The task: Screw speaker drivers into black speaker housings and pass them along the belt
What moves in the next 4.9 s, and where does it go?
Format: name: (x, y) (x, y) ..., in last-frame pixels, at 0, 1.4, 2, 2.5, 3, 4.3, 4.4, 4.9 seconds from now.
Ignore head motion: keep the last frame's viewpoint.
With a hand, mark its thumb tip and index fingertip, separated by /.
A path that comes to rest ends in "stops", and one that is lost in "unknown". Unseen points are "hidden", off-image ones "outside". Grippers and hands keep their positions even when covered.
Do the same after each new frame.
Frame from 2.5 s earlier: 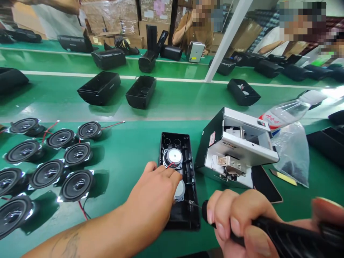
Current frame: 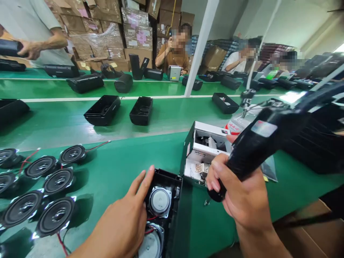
black electric screwdriver: (253, 147) hidden (229, 156) (283, 153) (224, 215) (224, 185) (258, 190) (277, 164)
black speaker housing: (159, 219) (160, 213) (161, 213) (162, 214) (155, 211) (163, 216) (162, 216) (160, 208)
small silver speaker driver: (160, 201) (161, 202) (160, 200) (161, 189) (160, 190) (161, 188) (161, 189) (157, 181)
left hand: (138, 203)/(151, 170) (149, 208)/(161, 189) (147, 200)/(158, 184) (145, 190)/(157, 176) (150, 196)/(160, 181) (149, 195)/(161, 179) (146, 192)/(157, 179) (143, 187)/(154, 174)

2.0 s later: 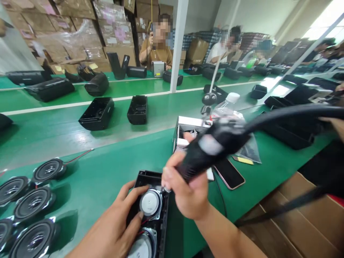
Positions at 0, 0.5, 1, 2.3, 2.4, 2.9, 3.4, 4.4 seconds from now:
black electric screwdriver: (207, 149) (254, 141) (203, 214) (205, 180) (234, 182) (250, 152) (196, 211) (191, 162)
small silver speaker driver: (150, 203) (151, 191) (149, 192) (151, 190) (151, 191) (146, 184) stops
left hand: (136, 206)/(148, 187) (134, 196)/(146, 179) (139, 202)/(149, 183) (138, 200)/(150, 181) (135, 197)/(147, 181) (131, 193)/(142, 177) (132, 197)/(143, 178) (132, 198)/(144, 178)
right hand: (170, 168)/(180, 163) (200, 159)/(223, 134) (182, 207)/(190, 225) (150, 196)/(156, 179) (170, 187)/(178, 170) (198, 156)/(227, 130) (174, 196)/(188, 216) (146, 190)/(152, 165)

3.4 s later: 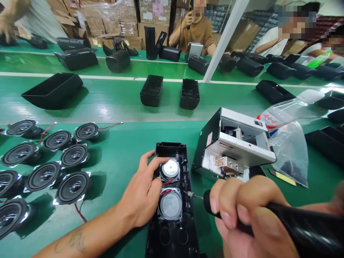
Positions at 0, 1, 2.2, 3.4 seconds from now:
black electric screwdriver: (290, 226) (265, 160) (293, 193) (301, 200)
left hand: (156, 175)/(168, 161) (157, 176)/(170, 162) (182, 212)/(176, 192) (183, 210)/(176, 191)
right hand: (249, 196)/(260, 224) (185, 175)/(201, 150) outside/(251, 152) unknown

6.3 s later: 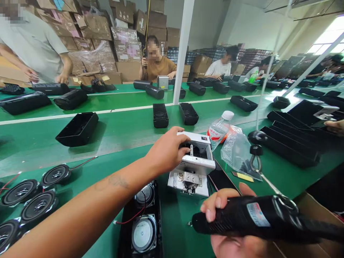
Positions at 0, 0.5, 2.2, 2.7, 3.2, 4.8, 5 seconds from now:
black electric screwdriver: (250, 217) (260, 188) hidden hidden (190, 244) (177, 189) (197, 189)
left hand: (184, 149)/(188, 144) (133, 201)/(139, 198) (25, 169)/(25, 162) unknown
right hand: (256, 230)/(234, 186) (221, 169)/(265, 147) unknown

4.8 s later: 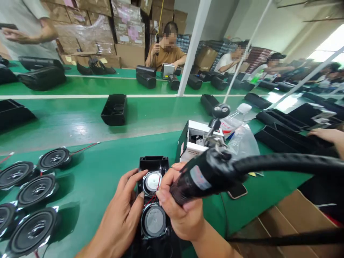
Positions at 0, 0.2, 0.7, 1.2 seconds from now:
black electric screwdriver: (199, 178) (230, 178) (259, 153) (225, 234)
black speaker housing: (155, 208) (154, 208) (156, 199) (156, 196)
small silver speaker driver: (153, 183) (152, 183) (151, 172) (152, 171)
left hand: (140, 188)/(147, 173) (139, 189)/(146, 174) (138, 178)/(144, 164) (139, 180)/(144, 164)
right hand: (158, 188)/(165, 185) (185, 181)/(206, 159) (214, 166)/(237, 141) (202, 224)/(205, 240)

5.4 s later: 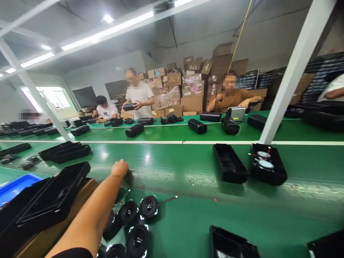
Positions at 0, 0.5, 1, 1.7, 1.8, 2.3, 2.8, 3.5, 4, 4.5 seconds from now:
black electric screwdriver: hidden hidden hidden hidden hidden hidden outside outside (321, 234) hidden
small silver speaker driver: (128, 174) (179, 213) outside outside outside outside outside outside outside outside
left hand: (144, 163)/(141, 157) (188, 222)/(180, 200) outside outside/(212, 249) outside outside outside outside outside outside

